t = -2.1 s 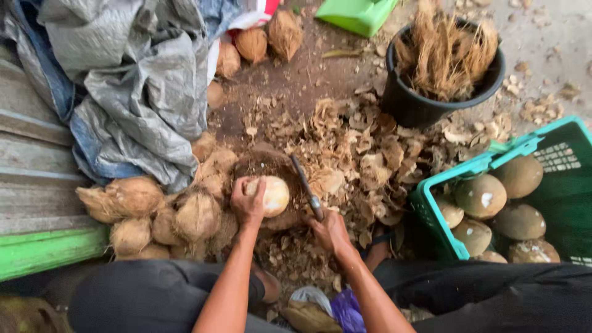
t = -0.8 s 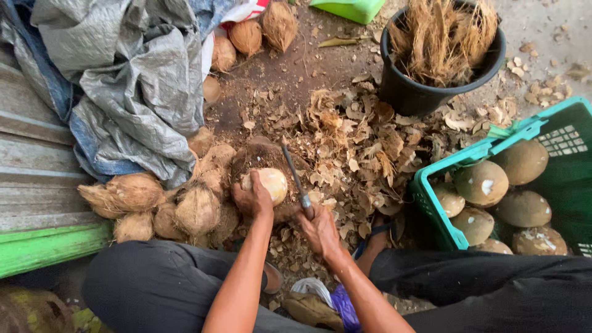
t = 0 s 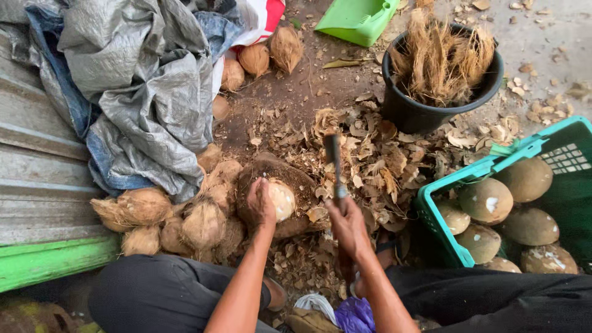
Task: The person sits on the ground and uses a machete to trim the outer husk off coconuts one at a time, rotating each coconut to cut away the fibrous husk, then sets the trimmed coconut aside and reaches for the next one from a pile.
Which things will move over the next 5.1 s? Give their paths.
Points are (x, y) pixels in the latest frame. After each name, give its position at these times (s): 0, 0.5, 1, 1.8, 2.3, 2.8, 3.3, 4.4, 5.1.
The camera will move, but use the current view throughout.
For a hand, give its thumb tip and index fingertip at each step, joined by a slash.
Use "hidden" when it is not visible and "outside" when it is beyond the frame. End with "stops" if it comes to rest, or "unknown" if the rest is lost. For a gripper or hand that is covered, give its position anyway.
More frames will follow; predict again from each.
machete: (337, 173) (307, 191) (307, 185) (298, 193) (305, 183) (311, 188) (306, 193) (310, 195) (303, 193)
left hand: (264, 178)/(261, 173) (264, 176)/(275, 184) (265, 177)/(276, 182) (265, 179)/(275, 184) (267, 180)/(274, 184) (261, 179)/(269, 187) (266, 176)/(272, 185) (268, 176)/(267, 179) (264, 172)/(267, 190)
right hand: (328, 205)/(333, 211) (308, 222)/(315, 226) (306, 223)/(321, 234) (306, 224)/(312, 232) (302, 218)/(315, 230) (311, 219)/(319, 222) (303, 224)/(312, 235) (310, 225)/(315, 235) (306, 222)/(315, 231)

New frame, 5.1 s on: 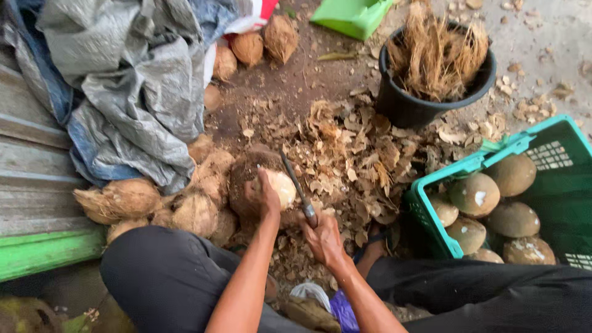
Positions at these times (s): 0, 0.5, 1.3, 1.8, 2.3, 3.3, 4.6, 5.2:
machete: (299, 188) (311, 182) (298, 197) (297, 185) (304, 179) (310, 185) (298, 196) (305, 177)
left hand: (259, 167)/(262, 185) (255, 171)/(260, 186) (248, 176)/(256, 183) (251, 170)/(260, 178) (262, 170)/(263, 173) (256, 173)/(260, 175) (256, 177)/(256, 176) (254, 165)/(259, 178)

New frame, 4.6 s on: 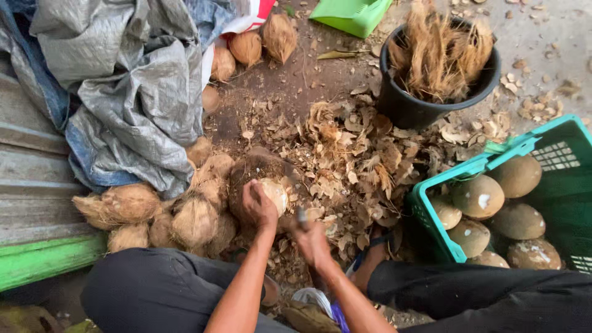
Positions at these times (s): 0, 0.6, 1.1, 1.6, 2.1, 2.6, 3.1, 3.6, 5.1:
machete: (298, 201) (304, 182) (297, 192) (305, 183) (305, 181) (306, 180) (304, 184) (285, 194) (297, 200)
left hand: (255, 182)/(255, 180) (253, 170)/(257, 183) (257, 175)/(260, 182) (258, 178)/(258, 182) (262, 180)/(257, 180) (271, 180)/(255, 181) (252, 175)/(258, 183) (251, 180)/(259, 194) (250, 180)/(251, 191)
right hand: (296, 229)/(301, 236) (303, 219)/(306, 221) (299, 220)/(307, 229) (300, 219)/(309, 228) (299, 222)/(308, 232) (302, 218)/(312, 226) (303, 220)/(306, 225) (297, 225)/(305, 234) (295, 233)/(302, 234)

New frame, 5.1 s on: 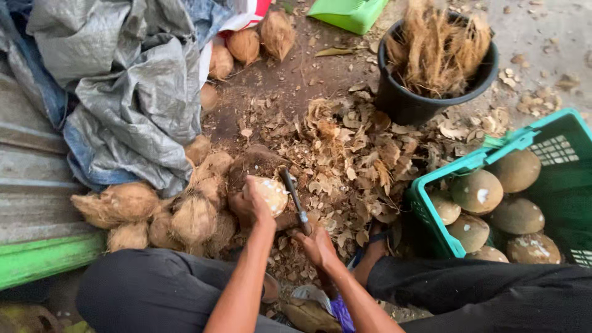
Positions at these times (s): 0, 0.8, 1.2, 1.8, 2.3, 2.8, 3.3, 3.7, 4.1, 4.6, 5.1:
machete: (296, 199) (302, 194) (303, 185) (304, 186) (299, 183) (296, 182) (289, 187) (292, 186) (296, 174) (284, 191) (302, 177)
left hand: (249, 179)/(250, 190) (261, 175)/(255, 175) (263, 177)/(255, 178) (267, 177)/(249, 179) (265, 176)/(259, 178) (260, 175)/(265, 178) (263, 173)/(264, 176) (264, 176)/(264, 173) (266, 176)/(265, 173) (260, 171)/(259, 178) (260, 169)/(260, 170)
right hand: (294, 231)/(302, 232) (301, 229)/(314, 237) (297, 221)/(306, 226) (303, 218)/(309, 224) (298, 216)/(311, 224) (296, 217)/(305, 229) (294, 217)/(302, 228) (297, 223)/(309, 229) (295, 210)/(303, 224) (293, 219)/(304, 225) (297, 212)/(309, 226)

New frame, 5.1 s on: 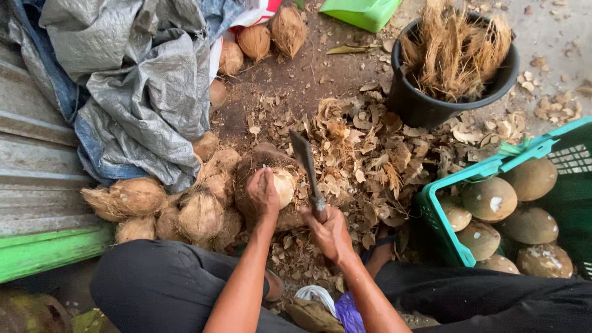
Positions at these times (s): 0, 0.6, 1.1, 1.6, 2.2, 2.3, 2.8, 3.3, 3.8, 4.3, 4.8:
machete: (311, 179) (299, 187) (298, 186) (305, 184) (317, 181) (298, 191) (301, 190) (304, 186) (296, 194) stops
right hand: (304, 215)/(317, 229) (298, 217)/(308, 229) (299, 221)/(309, 229) (305, 218)/(314, 226) (302, 214)/(310, 230) (297, 219)/(305, 231) (295, 217)/(306, 227) (302, 217)/(305, 224) (296, 220)/(303, 234) (297, 223)/(308, 234) (295, 220)/(302, 228)

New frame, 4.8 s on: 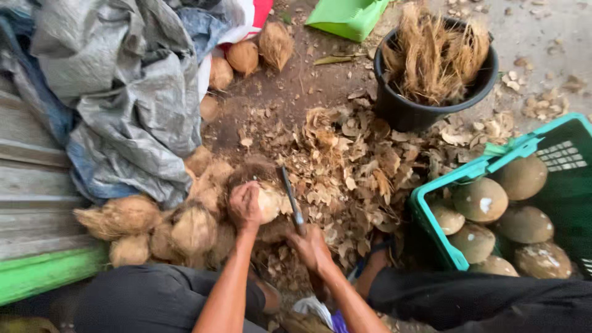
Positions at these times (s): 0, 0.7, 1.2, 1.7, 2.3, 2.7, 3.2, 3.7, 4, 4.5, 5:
machete: (292, 200) (305, 194) (317, 190) (300, 198) (296, 199) (295, 201) (296, 193) (293, 196) (300, 196) (292, 205) (307, 191)
left hand: (253, 187)/(255, 183) (265, 188)/(239, 174) (266, 184)/(260, 186) (259, 185)/(259, 183) (264, 187)/(263, 184) stops
right hand: (289, 230)/(296, 237) (300, 226)/(312, 229) (312, 223)/(320, 225) (302, 231)/(312, 238) (297, 236)/(312, 244) (293, 232)/(307, 238) (299, 233)/(301, 238) (296, 237)/(309, 244) (290, 234)/(300, 246) (297, 238)/(300, 242) (300, 229)/(310, 242)

